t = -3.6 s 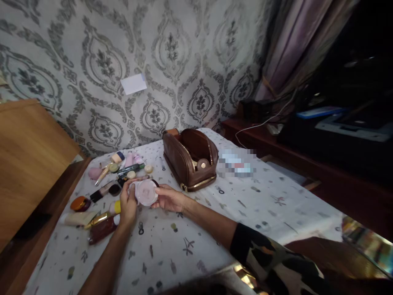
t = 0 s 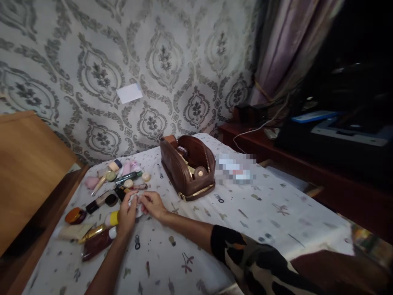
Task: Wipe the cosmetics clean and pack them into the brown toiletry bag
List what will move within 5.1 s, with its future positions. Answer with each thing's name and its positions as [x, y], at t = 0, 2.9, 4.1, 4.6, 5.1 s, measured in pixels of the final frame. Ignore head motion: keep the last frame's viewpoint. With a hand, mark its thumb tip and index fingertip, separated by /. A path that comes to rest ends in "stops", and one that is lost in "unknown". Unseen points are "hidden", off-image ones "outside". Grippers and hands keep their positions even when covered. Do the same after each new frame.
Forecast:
white wet wipe: [137, 205] [141, 210] [152, 185] [137, 189] [130, 188]
square black and gold compact: [120, 193] [144, 187] [157, 193] [151, 195] [147, 196]
left hand: [136, 195]/[138, 192] [147, 194]/[141, 177] [157, 179]/[156, 175] [142, 183]/[143, 186] [134, 182]/[135, 187]
right hand: [138, 197]/[140, 203] [155, 180]/[146, 189] [162, 189]/[156, 192] [160, 186]/[149, 191] [156, 194]/[156, 197]

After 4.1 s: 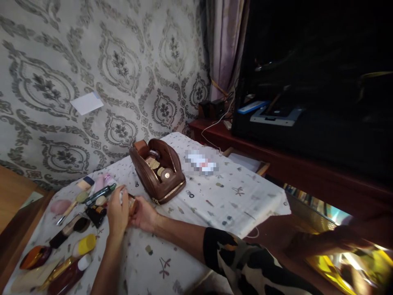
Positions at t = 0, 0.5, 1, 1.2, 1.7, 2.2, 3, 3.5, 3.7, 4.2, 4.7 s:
white wet wipe: [122, 197] [107, 205] [99, 206] [102, 207] [113, 208] [108, 211] [105, 211] [110, 221] [111, 222] [111, 221] [107, 216]
square black and gold compact: [130, 204] [124, 208] [119, 210] [119, 207] [125, 198] [122, 201] [121, 204] [120, 209] [123, 211] [122, 214] [117, 222]
left hand: [125, 190]/[126, 186] [112, 197]/[114, 200] [102, 199]/[106, 203] [102, 200]/[106, 200] [117, 200]/[116, 196] [112, 203]/[113, 202] [105, 203]/[109, 202] [109, 204]/[116, 199] [111, 205]/[116, 200] [110, 204]/[112, 204] [107, 203]/[109, 206]
right hand: [135, 198]/[128, 203] [132, 196]/[120, 204] [123, 207]/[128, 208] [124, 207]/[130, 206] [129, 199]/[135, 199] [125, 203]/[128, 203] [123, 208]/[127, 193] [121, 207]/[121, 199] [121, 209]/[125, 199] [116, 230]/[123, 204] [113, 241]/[112, 216]

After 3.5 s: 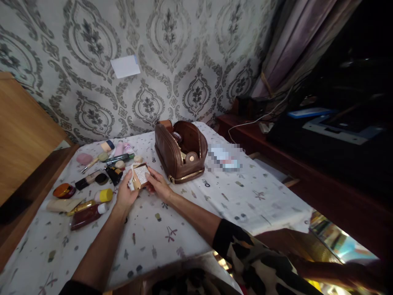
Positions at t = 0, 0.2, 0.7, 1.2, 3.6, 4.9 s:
square black and gold compact: [141, 175] [142, 177] [141, 180] [136, 185] [153, 165] [140, 181]
left hand: [133, 168]/[138, 166] [133, 169]/[137, 167] [133, 168]/[133, 169] [130, 166]/[129, 170] unknown
right hand: [144, 173]/[141, 168] [143, 175]/[145, 169] [135, 191]/[142, 172] [133, 198]/[132, 179] [158, 161]/[152, 167] [143, 177]/[146, 179]

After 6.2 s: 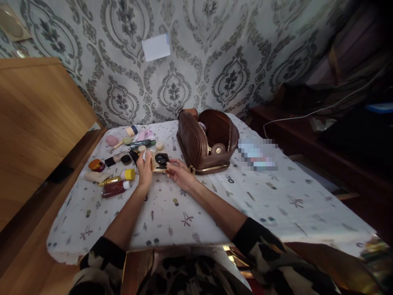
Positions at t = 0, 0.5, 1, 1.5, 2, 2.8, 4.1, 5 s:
white wet wipe: [159, 157] [158, 156] [154, 160] [156, 160] [167, 156] [163, 158] hidden hidden
square black and gold compact: [160, 162] [168, 156] [165, 156] [166, 157] [172, 162] [168, 164] [161, 164] [166, 161]
right hand: [165, 163]/[170, 160] [169, 160]/[174, 152] [169, 159]/[177, 155] [171, 159]/[179, 155] [169, 162]/[175, 158] [164, 166]/[168, 160] [156, 176]/[161, 164] [162, 165]/[165, 164]

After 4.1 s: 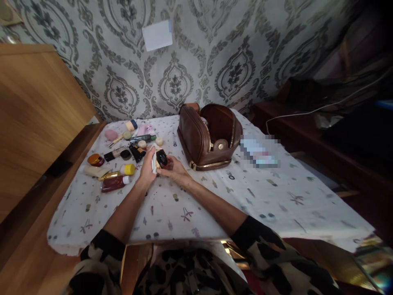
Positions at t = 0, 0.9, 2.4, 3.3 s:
white wet wipe: hidden hidden [166, 162] [147, 152]
square black and gold compact: [161, 159] [167, 156] [175, 152] [164, 149]
right hand: [156, 172]/[162, 159] [163, 160]/[166, 160] [181, 145]/[171, 152] [167, 153]/[166, 151]

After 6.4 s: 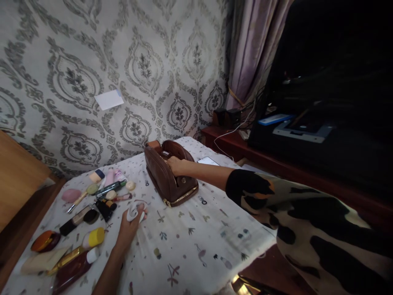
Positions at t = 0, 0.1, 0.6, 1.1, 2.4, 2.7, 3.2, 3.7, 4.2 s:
white wet wipe: [134, 211] [135, 211] [135, 211] [135, 211] [134, 210] [127, 207] [106, 205] [81, 221] [94, 217]
left hand: [144, 205]/[144, 210] [143, 204]/[145, 210] [143, 205]/[145, 212] [144, 204]/[145, 211] [141, 205]/[141, 213] [132, 202]/[133, 207] [109, 202]/[112, 198] [71, 227]/[78, 219] [83, 225]/[91, 209]
right hand: [166, 169]/[163, 168] [169, 167]/[164, 166] [177, 176]/[170, 168] [173, 175]/[170, 170] [141, 215]/[152, 221] [127, 213]/[136, 225] [126, 223]/[135, 233] [126, 226]/[134, 238] [126, 220]/[128, 221]

